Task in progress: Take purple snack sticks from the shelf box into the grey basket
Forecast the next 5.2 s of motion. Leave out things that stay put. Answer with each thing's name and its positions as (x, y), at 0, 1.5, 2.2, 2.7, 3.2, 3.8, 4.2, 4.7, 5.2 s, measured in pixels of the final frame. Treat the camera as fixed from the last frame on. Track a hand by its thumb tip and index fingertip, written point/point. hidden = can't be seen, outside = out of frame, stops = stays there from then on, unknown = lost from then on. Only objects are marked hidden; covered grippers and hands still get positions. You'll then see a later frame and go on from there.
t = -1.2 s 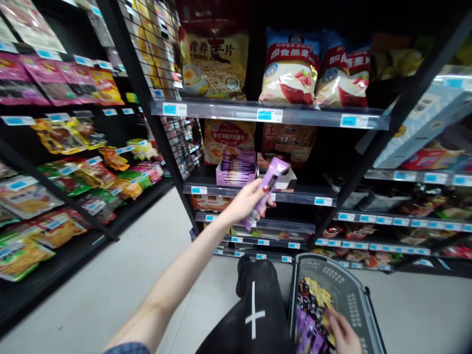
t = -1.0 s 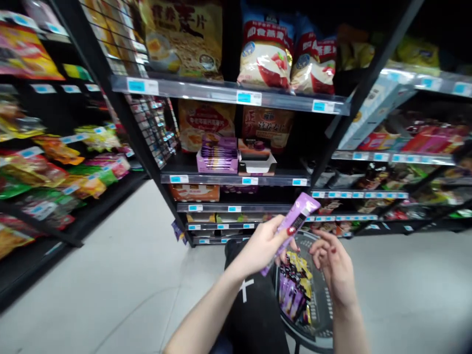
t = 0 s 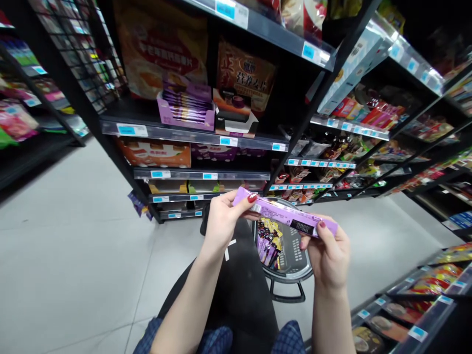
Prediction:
purple snack stick packet: (285, 213) (282, 205) (298, 213) (284, 206) (293, 229) (313, 238) (327, 224) (326, 217) (312, 218)
left hand: (257, 195)/(257, 199) (247, 186)/(256, 176) (262, 195)/(275, 186) (266, 196)/(269, 183) (313, 244)/(320, 224) (322, 265)/(343, 264) (320, 271)/(332, 247) (311, 246)/(321, 238) (277, 212)/(276, 210)
right hand: (319, 221)/(310, 218) (313, 209)/(305, 204) (322, 217)/(317, 206) (317, 207)/(312, 208) (271, 211)/(263, 214) (312, 200)/(293, 198) (343, 188)/(339, 180) (344, 189)/(342, 180) (364, 237)/(368, 236)

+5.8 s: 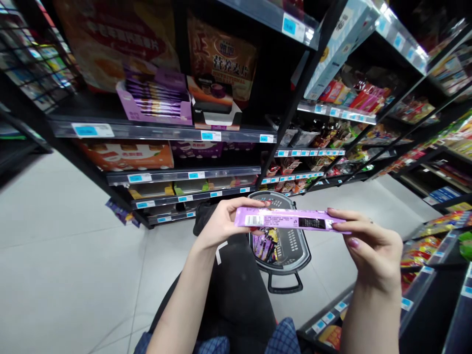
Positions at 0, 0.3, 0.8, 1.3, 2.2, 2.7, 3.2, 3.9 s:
purple snack stick packet: (290, 219) (286, 242) (277, 241) (278, 251) (286, 230) (280, 239) (289, 233) (287, 233)
left hand: (260, 232)/(263, 207) (243, 272)/(288, 229) (292, 227)/(298, 244) (302, 240)/(300, 252) (293, 233)/(292, 237) (295, 245)/(295, 245) (298, 229)/(303, 240) (296, 247)/(296, 245)
right hand: (342, 236)/(338, 227) (320, 233)/(323, 220) (302, 231)/(299, 228) (308, 235)/(307, 242) (301, 223)/(295, 224) (303, 211)/(300, 218) (307, 214)/(308, 214) (302, 213)/(304, 210)

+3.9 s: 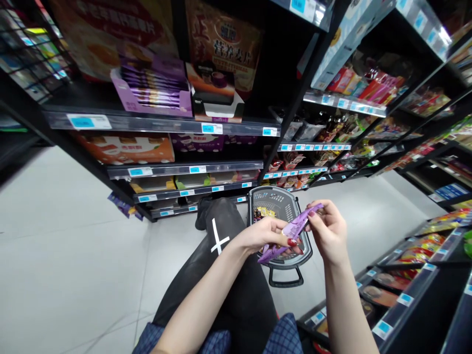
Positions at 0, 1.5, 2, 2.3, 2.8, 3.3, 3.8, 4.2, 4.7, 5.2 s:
purple snack stick packet: (291, 232) (272, 226) (289, 219) (282, 218) (278, 210) (285, 213) (288, 214) (289, 215) (281, 226) (284, 226)
left hand: (300, 247)/(301, 244) (283, 233)/(284, 225) (289, 222)/(293, 209) (283, 216)/(288, 209) (284, 213)/(284, 215) (284, 220)/(283, 196) (282, 221)/(291, 203) (283, 219)/(287, 214) (281, 216)/(284, 219) (283, 213)/(283, 224)
right hand: (308, 212)/(309, 208) (301, 237)/(291, 234) (293, 226)/(296, 232) (284, 225)/(286, 227) (282, 230)/(277, 220) (291, 212)/(288, 209) (299, 214)/(296, 212) (306, 210)/(305, 213) (294, 211)/(289, 218) (295, 217)/(290, 225)

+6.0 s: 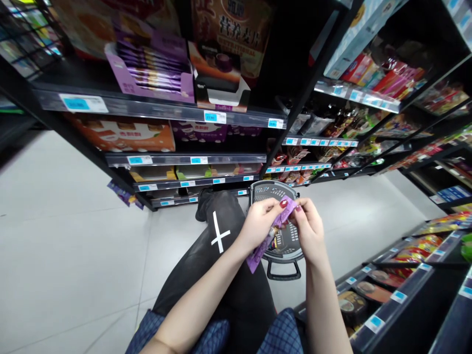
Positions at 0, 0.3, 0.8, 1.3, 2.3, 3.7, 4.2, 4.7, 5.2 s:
purple snack stick packet: (272, 233) (268, 222) (262, 221) (272, 228) (278, 228) (267, 223) (269, 217) (306, 226) (309, 238)
left hand: (287, 201)/(284, 217) (270, 193)/(275, 202) (262, 186)/(264, 196) (280, 214)/(277, 209) (284, 218)/(274, 205) (256, 183)/(254, 205) (249, 177)/(251, 195) (272, 226)/(276, 213) (313, 256)/(315, 257)
right hand: (296, 205)/(291, 210) (268, 224)/(271, 213) (256, 231)/(256, 232) (275, 240)/(263, 235) (275, 243)/(273, 240) (276, 244)/(269, 243) (282, 244)/(272, 229) (346, 221)/(336, 223) (330, 216)/(325, 228)

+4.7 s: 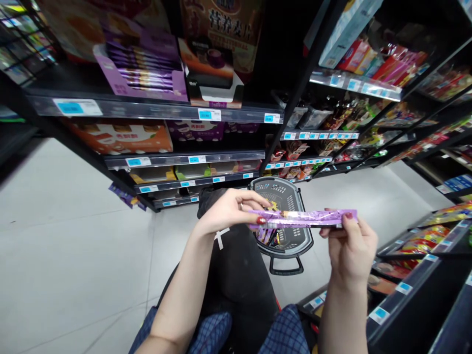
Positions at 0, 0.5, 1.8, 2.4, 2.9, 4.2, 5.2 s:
purple snack stick packet: (301, 218) (305, 231) (299, 212) (301, 208) (304, 212) (301, 211) (301, 215)
left hand: (267, 220)/(271, 207) (308, 248)/(311, 249) (277, 222)/(281, 213) (270, 207)/(269, 195) (269, 210)/(269, 198) (270, 209)/(269, 198) (268, 212)/(270, 200)
right hand: (342, 212)/(332, 214) (324, 208)/(321, 219) (327, 209)/(326, 211) (334, 213)/(334, 215) (339, 219)/(339, 218) (334, 218)/(334, 218) (332, 223)/(333, 221)

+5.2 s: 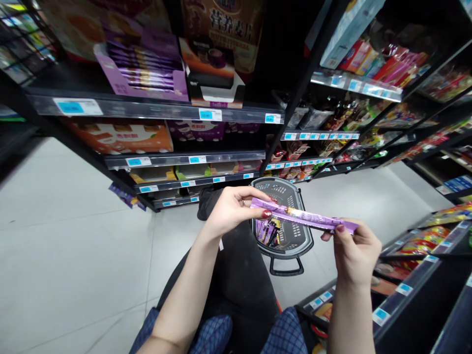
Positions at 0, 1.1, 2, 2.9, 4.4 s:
purple snack stick packet: (303, 216) (289, 212) (289, 212) (289, 211) (299, 213)
left hand: (270, 214)/(272, 201) (261, 204)/(262, 194) (262, 206)/(262, 197) (276, 211)/(278, 200) (269, 207)/(270, 194)
right hand: (335, 225)/(336, 223) (328, 221)/(318, 216) (326, 222)/(317, 216) (309, 216)/(306, 216) (341, 221)/(337, 209)

